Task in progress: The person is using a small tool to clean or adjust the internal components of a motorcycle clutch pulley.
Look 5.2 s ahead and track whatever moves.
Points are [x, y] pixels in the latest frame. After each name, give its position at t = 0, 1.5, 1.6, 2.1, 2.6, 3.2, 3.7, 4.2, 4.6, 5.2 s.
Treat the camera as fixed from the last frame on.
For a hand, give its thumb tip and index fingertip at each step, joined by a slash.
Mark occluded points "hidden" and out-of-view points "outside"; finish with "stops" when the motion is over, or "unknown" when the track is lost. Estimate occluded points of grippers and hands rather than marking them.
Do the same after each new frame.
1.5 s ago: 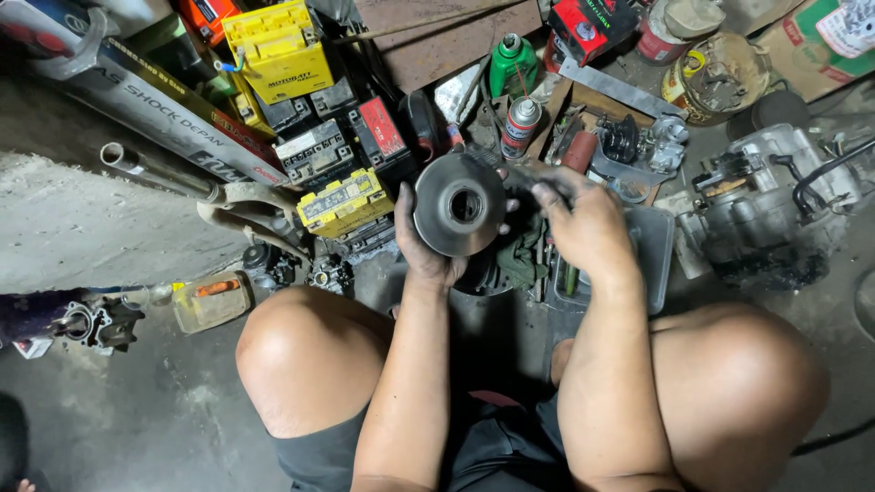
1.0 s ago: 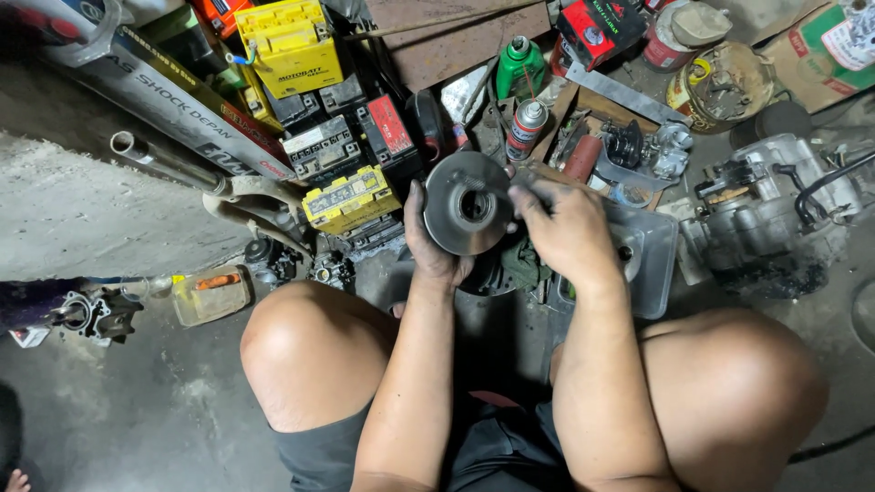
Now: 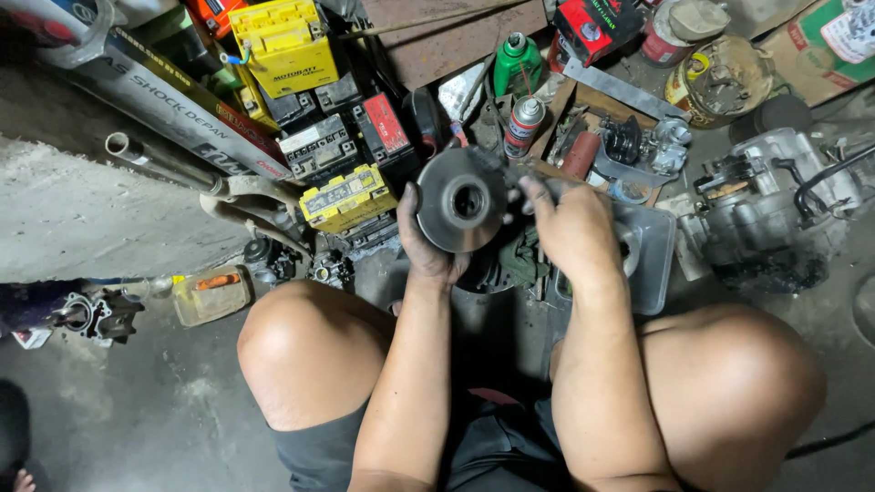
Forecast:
round metal clutch pulley half: [463, 201] [460, 194] [459, 193] [455, 191] [458, 192] [452, 193] [447, 193] [460, 197] [467, 198] [470, 205]
small dark cleaning brush: [514, 176] [498, 184] [493, 188] [493, 184] [499, 180] [504, 181] [502, 183] [507, 185] [500, 188] [511, 192]
left hand: [404, 182]/[446, 156] [417, 179]/[444, 145] [417, 179]/[444, 143] [420, 184]/[436, 147] [424, 190]/[447, 165] [407, 188]/[429, 146] [395, 187]/[425, 154] [406, 197]/[439, 173] [406, 182]/[456, 169] [408, 177]/[468, 168]
right hand: [532, 179]/[529, 211] [510, 186]/[512, 212] [508, 186]/[506, 215] [504, 192]/[503, 206] [513, 188]/[511, 207] [516, 185]/[514, 208] [521, 195]/[519, 210] [523, 187]/[516, 206] [514, 189]/[508, 210] [516, 195]/[521, 213]

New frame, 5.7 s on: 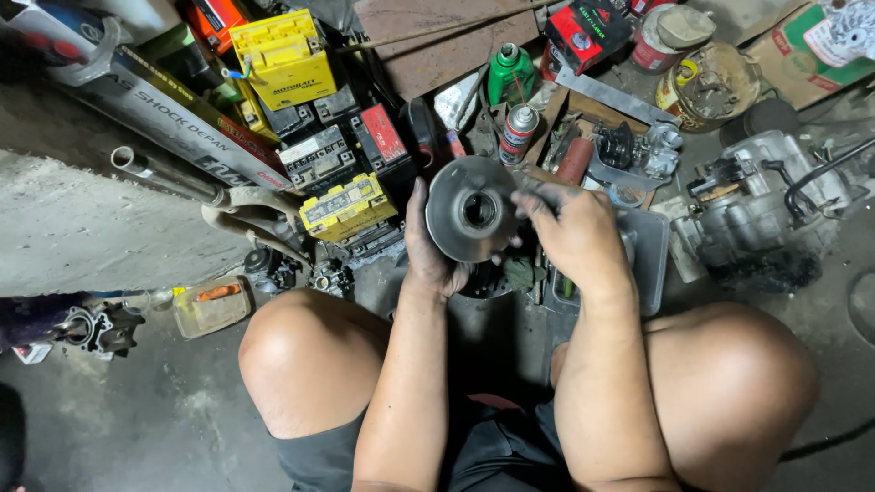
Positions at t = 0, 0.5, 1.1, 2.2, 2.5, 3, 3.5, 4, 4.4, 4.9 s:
round metal clutch pulley half: [474, 209] [475, 208] [475, 209] [471, 200] [456, 195] [449, 195] [466, 197] [487, 204] [448, 196] [438, 196]
small dark cleaning brush: [517, 195] [517, 192] [526, 179] [494, 194] [511, 182] [510, 183] [518, 191] [521, 184] [526, 177] [511, 209]
left hand: [408, 168]/[482, 171] [408, 173]/[474, 173] [421, 171]/[478, 172] [423, 193]/[457, 179] [407, 188]/[441, 175] [408, 192]/[435, 173] [413, 193]/[449, 161] [441, 174]/[479, 160] [402, 171]/[443, 163] [387, 176]/[422, 168]
right hand: [521, 197]/[527, 217] [521, 198]/[527, 216] [535, 190]/[535, 216] [507, 197]/[508, 222] [525, 187]/[520, 219] [527, 188]/[523, 224] [484, 198]/[504, 232] [463, 228]/[509, 196] [530, 184]/[530, 183] [515, 222]/[522, 226]

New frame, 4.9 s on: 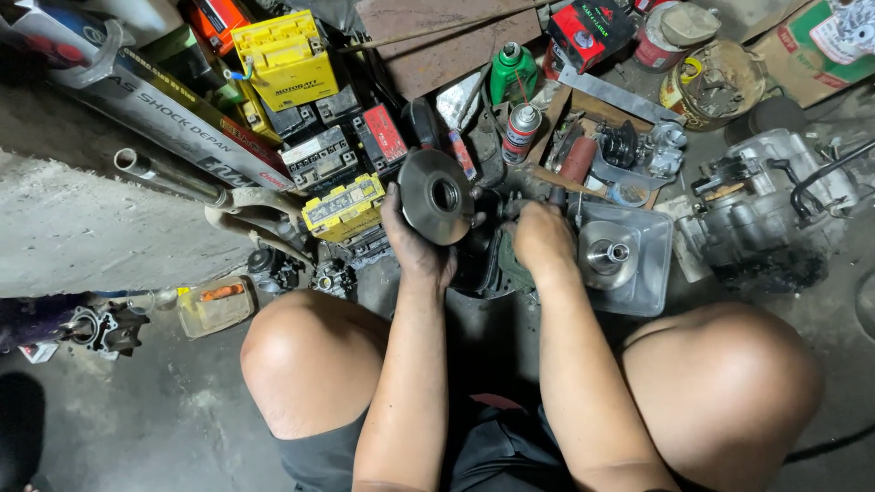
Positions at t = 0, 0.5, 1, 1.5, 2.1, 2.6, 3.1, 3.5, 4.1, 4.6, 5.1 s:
round metal clutch pulley half: [437, 197] [444, 198] [426, 194] [417, 196] [419, 197] [434, 196] [444, 199] [447, 199] [446, 197] [439, 196] [433, 198]
small dark cleaning brush: [513, 209] [515, 205] [527, 183] [498, 213] [499, 210] [493, 203] [491, 201] [491, 196] [487, 198] [499, 201] [503, 209]
left hand: [387, 177]/[422, 169] [393, 177]/[435, 171] [365, 188]/[409, 165] [359, 196]/[395, 170] [361, 190]/[397, 169] [375, 191]/[413, 166] [388, 192]/[421, 163] [393, 192]/[427, 169] [392, 190]/[424, 157] [385, 190]/[415, 161] [380, 194]/[410, 172]
right hand: [516, 222]/[524, 225] [515, 223]/[524, 220] [542, 203]/[540, 197] [518, 225]/[514, 216] [519, 224]/[512, 215] [517, 214]/[508, 206] [511, 213]/[502, 204] [511, 212]/[503, 203] [512, 211]/[502, 206] [527, 214]/[519, 206] [534, 225]/[526, 216]

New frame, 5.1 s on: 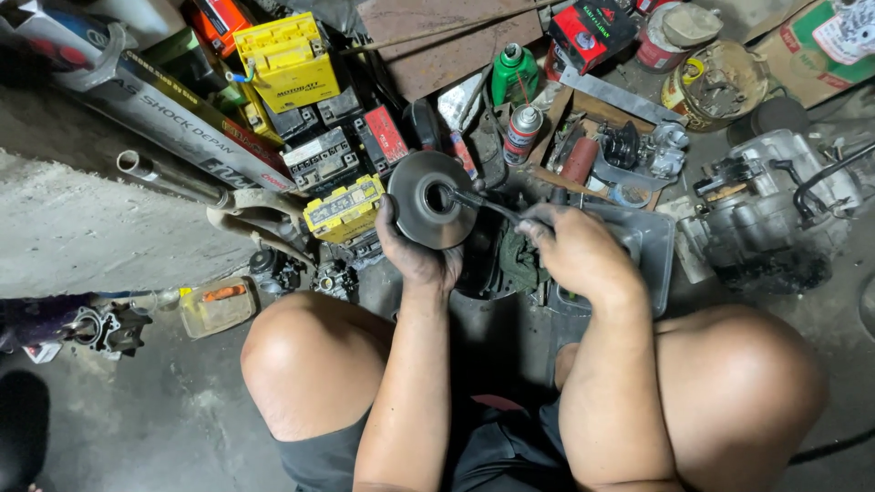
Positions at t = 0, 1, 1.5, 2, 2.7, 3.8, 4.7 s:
round metal clutch pulley half: [433, 200] [442, 199] [451, 202] [451, 198] [431, 198] [442, 199] [469, 204]
small dark cleaning brush: [503, 210] [514, 190] [511, 189] [510, 185] [512, 204] [467, 231] [509, 190]
left hand: [381, 196]/[411, 174] [383, 192]/[420, 167] [395, 192]/[432, 160] [402, 193]/[436, 172] [373, 193]/[410, 168] [372, 192]/[421, 165] [413, 182]/[461, 175]
right hand: [534, 227]/[527, 218] [532, 204]/[529, 198] [520, 203]/[517, 199] [527, 203]/[524, 204] [536, 222]/[537, 217] [486, 238]/[478, 232] [527, 209]/[526, 198]

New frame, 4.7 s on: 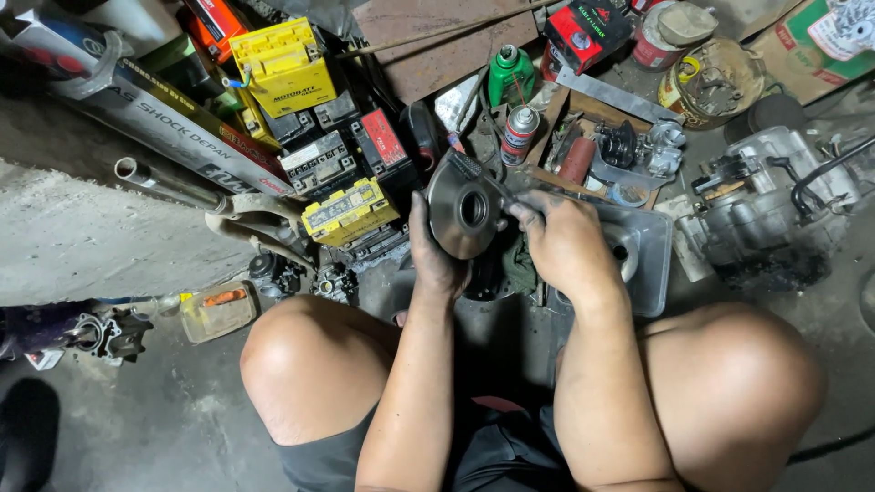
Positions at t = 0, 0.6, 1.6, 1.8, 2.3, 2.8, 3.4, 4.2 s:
round metal clutch pulley half: [463, 208] [465, 214] [468, 212] [467, 213] [458, 209] [429, 202] [438, 207] [472, 208]
small dark cleaning brush: [503, 193] [509, 195] [525, 180] [521, 187] [522, 199] [497, 229] [488, 199] [521, 199]
left hand: [408, 187]/[455, 179] [441, 205]/[466, 177] [441, 201]/[463, 157] [443, 199]/[465, 158] [416, 194]/[442, 170] [367, 203]/[397, 185] [370, 207]/[402, 171] [458, 203]/[438, 157]
right hand: [522, 212]/[520, 201] [529, 213]/[528, 200] [544, 196]/[541, 192] [540, 201]/[536, 200] [541, 218]/[540, 215] [521, 240]/[516, 238] [479, 215]/[496, 209] [476, 230]/[506, 200]

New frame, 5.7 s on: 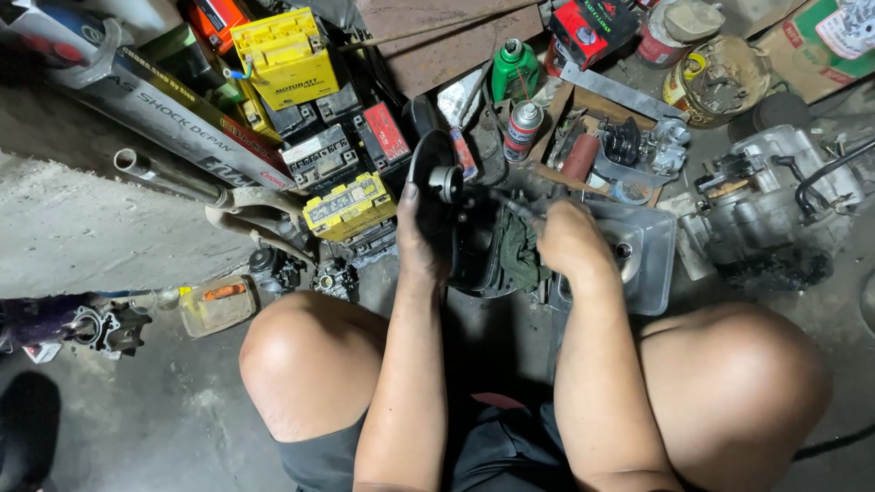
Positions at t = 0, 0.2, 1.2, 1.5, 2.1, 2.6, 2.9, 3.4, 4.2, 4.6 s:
round metal clutch pulley half: [436, 187] [436, 190] [414, 184] [419, 186] [417, 186] [417, 187] [417, 187] [418, 186] [428, 190] [424, 190]
small dark cleaning brush: [520, 209] [506, 218] [523, 195] [481, 216] [478, 229] [475, 229] [488, 206] [485, 220] [473, 236] [465, 236]
left hand: [409, 184]/[420, 149] [409, 186]/[419, 146] [354, 190]/[402, 155] [363, 198]/[397, 162] [360, 203]/[397, 164] [360, 202]/[395, 163] [362, 199]/[392, 163] [362, 197]/[393, 164] [371, 198]/[408, 160] [370, 201]/[406, 165]
right hand: [533, 217]/[547, 219] [521, 224]/[527, 221] [546, 213]/[544, 205] [515, 230]/[501, 228] [507, 237]/[495, 233] [500, 238]/[491, 233] [515, 217]/[505, 210] [512, 224]/[500, 220] [499, 238]/[486, 235] [490, 239]/[476, 245]

